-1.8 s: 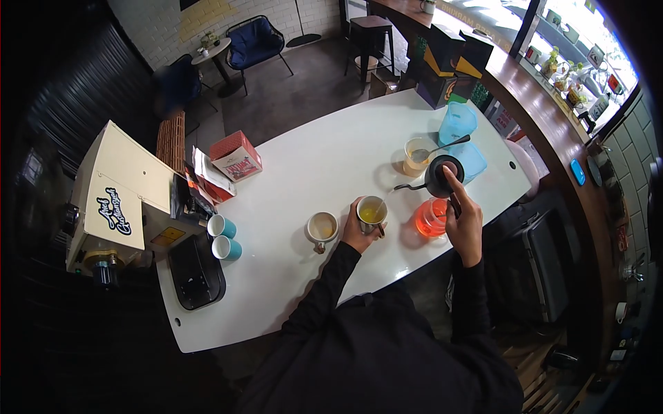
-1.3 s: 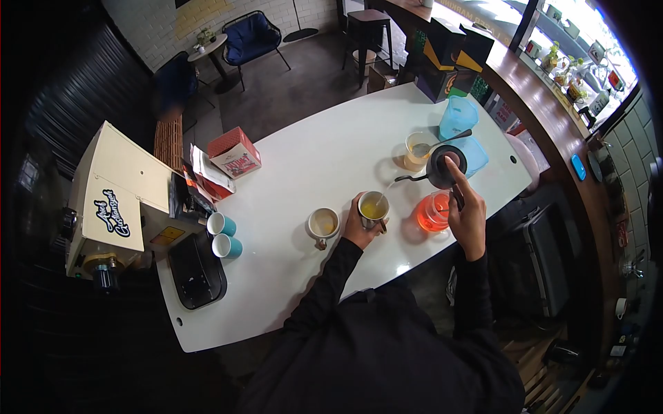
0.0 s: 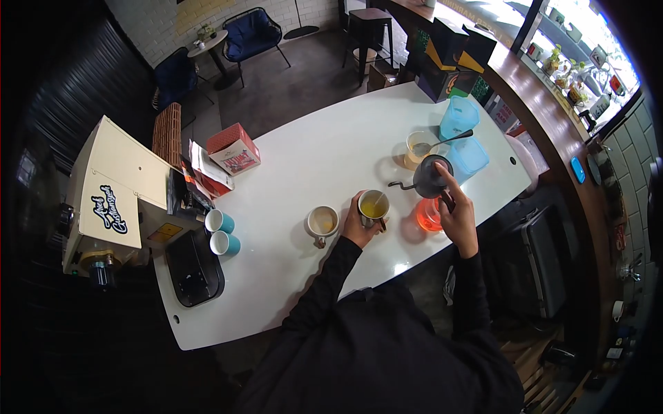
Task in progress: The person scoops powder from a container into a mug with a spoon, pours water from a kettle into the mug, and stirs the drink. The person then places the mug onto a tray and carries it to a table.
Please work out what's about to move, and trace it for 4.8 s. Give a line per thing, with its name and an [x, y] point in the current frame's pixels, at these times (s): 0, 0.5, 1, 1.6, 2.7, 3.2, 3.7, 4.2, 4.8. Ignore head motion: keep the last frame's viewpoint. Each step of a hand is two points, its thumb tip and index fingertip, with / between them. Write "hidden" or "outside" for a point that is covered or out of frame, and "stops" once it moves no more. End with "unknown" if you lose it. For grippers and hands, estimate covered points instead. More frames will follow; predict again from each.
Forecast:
black gooseneck kettle: [431, 178] [424, 178] [403, 181] [400, 183] stops
mug of yellow-green drink: [373, 208] [373, 208] [364, 224] [361, 228] [371, 224] stops
small metal spoon: hidden hidden [452, 209] [452, 209] [449, 210] [445, 206] [461, 200] [394, 214] [379, 218]
left hand: [385, 221]/[366, 192] [387, 222]/[368, 192] [378, 237]/[361, 207] [375, 243]/[358, 210] [383, 238]/[367, 207] stops
right hand: [447, 202]/[441, 164] [437, 200]/[438, 163] [407, 198]/[419, 165] [399, 207]/[405, 176] [460, 208]/[462, 205] [443, 205]/[442, 201] [480, 201]/[475, 198] [419, 210]/[413, 207] [387, 220]/[383, 213]

